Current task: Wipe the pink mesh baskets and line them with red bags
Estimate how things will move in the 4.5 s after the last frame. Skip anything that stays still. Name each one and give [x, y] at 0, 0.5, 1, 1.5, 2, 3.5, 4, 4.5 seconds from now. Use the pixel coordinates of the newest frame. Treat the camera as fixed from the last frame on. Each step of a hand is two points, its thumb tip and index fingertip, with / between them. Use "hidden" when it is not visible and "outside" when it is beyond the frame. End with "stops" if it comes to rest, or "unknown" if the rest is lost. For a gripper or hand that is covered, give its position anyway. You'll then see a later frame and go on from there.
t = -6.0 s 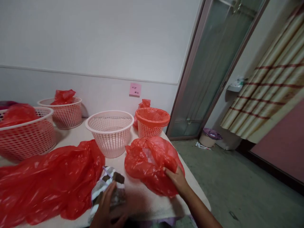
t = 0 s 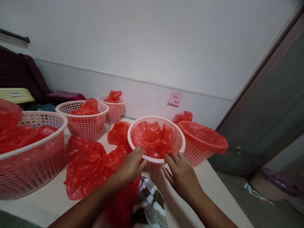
pink mesh basket: [156, 146] [158, 146] [157, 143] [152, 129] [136, 114] [130, 118] stops
large red plastic bag: [102, 168] [111, 167] [108, 168] [105, 168] hidden [103, 161] [102, 160] [102, 163]
left hand: [146, 159]/[146, 159] [126, 138]/[125, 125] [110, 164]/[110, 168] [108, 176]/[108, 181] unknown
right hand: [164, 165]/[163, 158] [168, 154]/[171, 153] [168, 145]/[171, 145] [162, 128]/[164, 129] [140, 116]/[142, 115] unknown

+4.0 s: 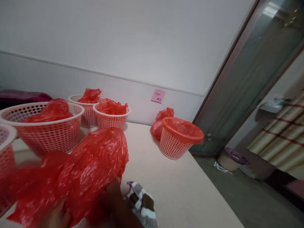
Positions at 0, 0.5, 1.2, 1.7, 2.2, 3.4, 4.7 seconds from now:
large red plastic bag: [78, 174] [77, 181] [80, 180] [82, 189] [84, 200] [75, 213] [75, 213]
pink mesh basket: [179, 139] [179, 139] [179, 139] [181, 140] [188, 178] [216, 219] outside
red plastic liner bag: [183, 129] [183, 129] [183, 129] [186, 129] [191, 157] [220, 186] [205, 189]
left hand: [69, 206]/[70, 205] [67, 213]/[68, 211] unknown
right hand: [97, 187]/[97, 177] [110, 177]/[119, 157] [129, 162]/[126, 155] [189, 140]/[185, 140] [198, 191]/[199, 189] [210, 209]/[211, 226] unknown

